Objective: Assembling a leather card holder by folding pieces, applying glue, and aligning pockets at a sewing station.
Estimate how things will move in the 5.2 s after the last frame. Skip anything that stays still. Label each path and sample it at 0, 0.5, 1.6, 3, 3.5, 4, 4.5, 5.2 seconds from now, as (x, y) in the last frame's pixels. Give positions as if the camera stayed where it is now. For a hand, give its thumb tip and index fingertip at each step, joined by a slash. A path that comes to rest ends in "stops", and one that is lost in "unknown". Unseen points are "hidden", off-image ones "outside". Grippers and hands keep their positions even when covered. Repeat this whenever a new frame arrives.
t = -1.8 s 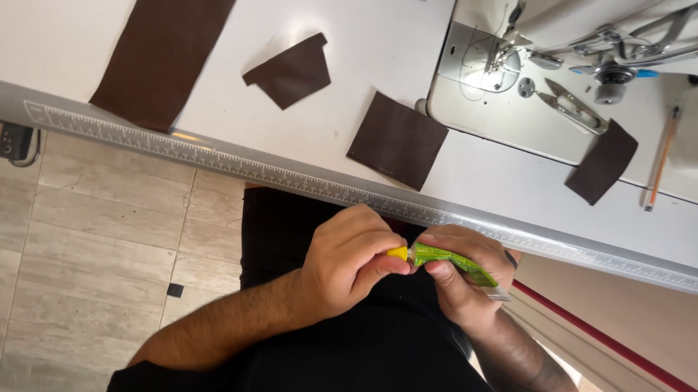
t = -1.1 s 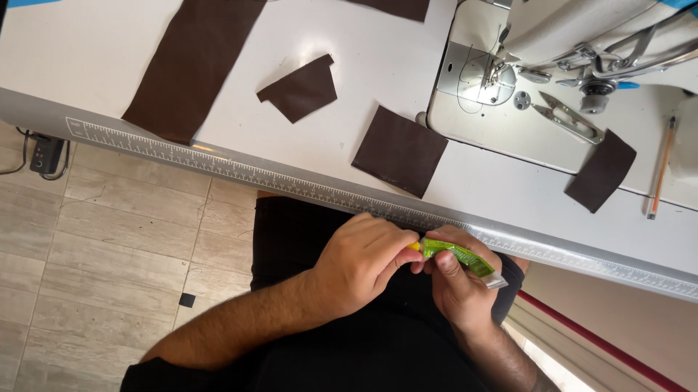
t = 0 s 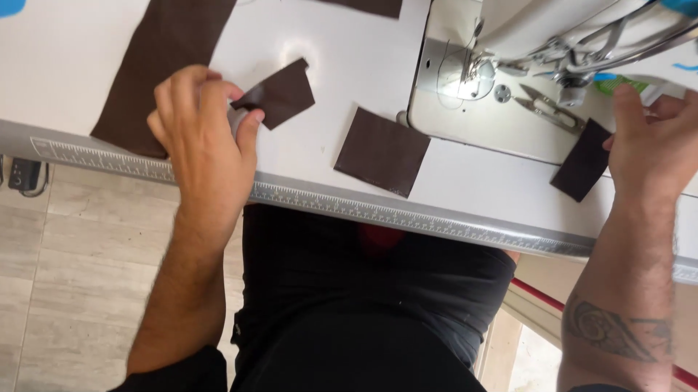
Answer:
green glue tube with yellow cap: (624, 86) (611, 98) stops
T-shaped brown leather pocket piece: (279, 95) (378, 141) (385, 151) (388, 154) (387, 159) (386, 160) (386, 159) (376, 142)
small rectangular brown leather pocket piece: (581, 161) (581, 161) (581, 161) (581, 161) (582, 160) (586, 167) (608, 185) (385, 176)
left hand: (261, 117)/(237, 103) (342, 112)/(344, 112) (355, 116)/(359, 123) (360, 129)/(371, 116) (353, 146)/(367, 138) (348, 139)/(365, 123) (343, 127)/(363, 129) (305, 141)/(332, 137)
right hand: (623, 86)/(649, 114) (462, 159)/(468, 135) (428, 154)/(425, 139) (464, 172)/(458, 160) (576, 169)/(631, 149) (594, 179)/(622, 156) (609, 200)/(626, 185) (403, 168)/(400, 161)

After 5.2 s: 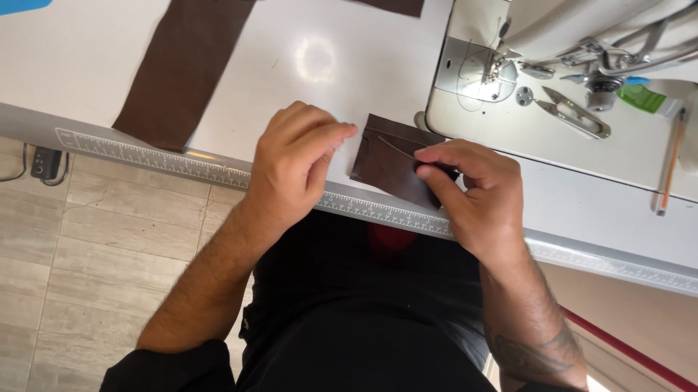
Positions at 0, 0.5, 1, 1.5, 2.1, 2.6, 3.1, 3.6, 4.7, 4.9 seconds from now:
small rectangular brown leather pocket piece: (404, 172) (388, 169) (385, 170) (386, 170) (383, 169) (390, 170) (392, 169) stops
left hand: (324, 134)/(351, 130) (336, 142)/(349, 149) (343, 146)/(339, 167) (340, 146)/(339, 166) (346, 147)/(340, 163) (363, 171)/(358, 154) (361, 169)/(357, 154) (359, 168)/(370, 148) (413, 206)/(439, 145) (397, 187)/(404, 121)
right hand: (421, 164)/(419, 157) (406, 154)/(400, 149) (405, 153)/(400, 146) (404, 152)/(400, 144) (401, 153)/(396, 145) (418, 157)/(414, 147) (427, 167)/(433, 160) (421, 202)/(423, 195) (420, 187)/(436, 176) (417, 190)/(438, 171)

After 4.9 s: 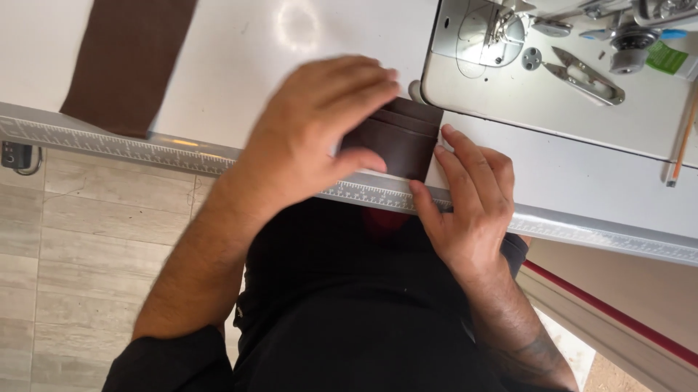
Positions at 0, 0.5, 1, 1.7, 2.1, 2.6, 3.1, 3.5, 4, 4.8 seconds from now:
T-shaped brown leather pocket piece: (409, 122) (409, 122) (409, 122) (409, 122) (409, 122) (409, 122) (408, 123) (411, 116) (486, 122) (503, 106)
brown leather card holder base panel: (395, 135) (395, 135) (395, 135) (395, 135) (395, 135) (395, 135) (398, 134) (399, 129) (469, 138) (497, 120)
small rectangular brown leather pocket piece: (390, 150) (390, 150) (390, 150) (390, 150) (390, 150) (390, 150) (394, 151) (393, 147) (463, 153) (490, 136)
left hand: (391, 167)/(400, 91) (359, 102)/(374, 89) (373, 159)/(376, 99) (366, 154)/(362, 121) (374, 150)/(348, 108) (385, 160)/(376, 114) (383, 201)/(382, 117) (371, 174)/(373, 82) (442, 179)/(462, 100) (475, 33)/outside
right hand: (414, 171)/(437, 148) (413, 171)/(432, 149) (415, 170)/(431, 150) (416, 169)/(431, 151) (417, 169)/(432, 148) (428, 177)/(442, 161) (391, 203)/(423, 148) (430, 203)/(474, 153) (562, 154)/(592, 95) (535, 162)/(560, 132)

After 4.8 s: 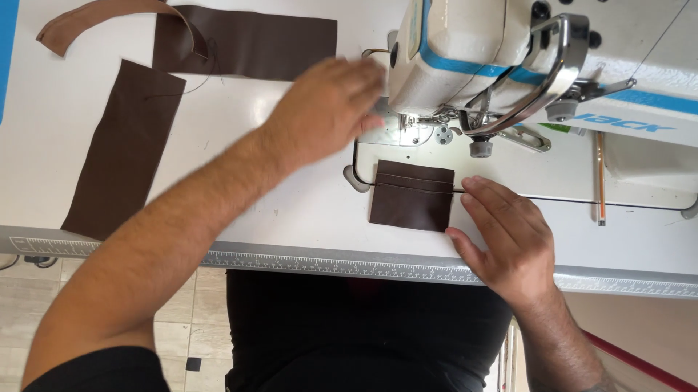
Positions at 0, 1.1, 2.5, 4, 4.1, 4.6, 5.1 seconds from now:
T-shaped brown leather pocket piece: (414, 183) (419, 150) (419, 145) stops
brown leather card holder base panel: (412, 195) (424, 162) (426, 160) stops
small rectangular brown leather pocket piece: (410, 208) (420, 176) (423, 173) stops
left hand: (386, 128)/(382, 97) (296, 86)/(294, 61) (396, 182)/(391, 145) (400, 180)/(393, 143) (400, 181)/(394, 143) (399, 182)/(396, 143) (393, 175)/(395, 142)
right hand: (450, 227)/(465, 199) (431, 199)/(427, 160) (434, 193)/(434, 151) (436, 185)/(429, 142) (435, 187)/(431, 143) (415, 196)/(407, 163) (427, 191)/(410, 164)

